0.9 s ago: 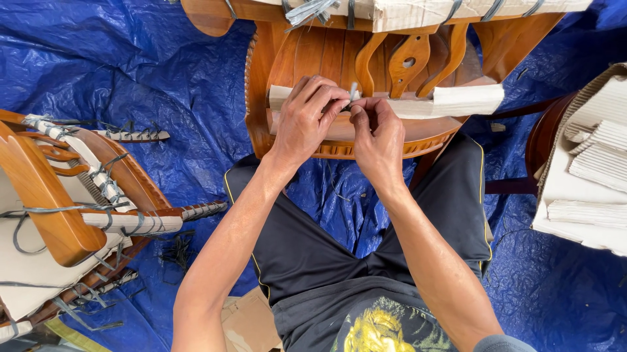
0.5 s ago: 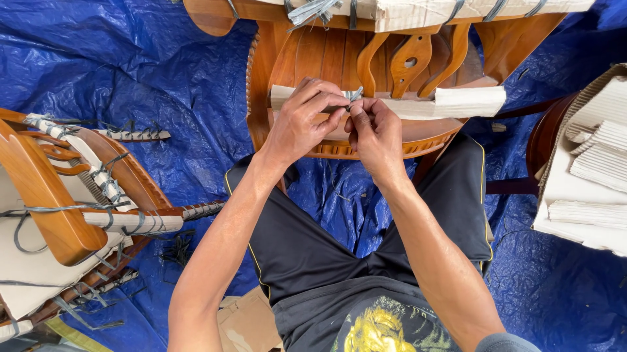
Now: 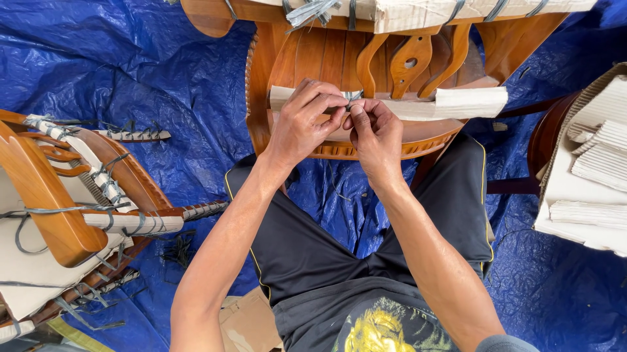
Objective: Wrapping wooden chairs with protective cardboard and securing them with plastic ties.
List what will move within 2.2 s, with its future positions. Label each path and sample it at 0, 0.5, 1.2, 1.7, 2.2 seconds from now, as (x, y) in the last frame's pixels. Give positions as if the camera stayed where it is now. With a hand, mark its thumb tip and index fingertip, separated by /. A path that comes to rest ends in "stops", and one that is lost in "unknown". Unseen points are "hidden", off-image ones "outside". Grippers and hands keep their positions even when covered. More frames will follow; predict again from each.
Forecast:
gray plastic tie: (352, 100) (347, 103) (353, 134) (353, 134) hidden
left hand: (341, 109)/(342, 104) (333, 103)/(331, 102) (316, 143)/(314, 130) (271, 254)/(263, 247) (274, 262)/(260, 263)
right hand: (355, 105)/(348, 109) (365, 106)/(364, 111) (372, 171)/(372, 171) (309, 261)/(308, 253) (273, 271)/(261, 262)

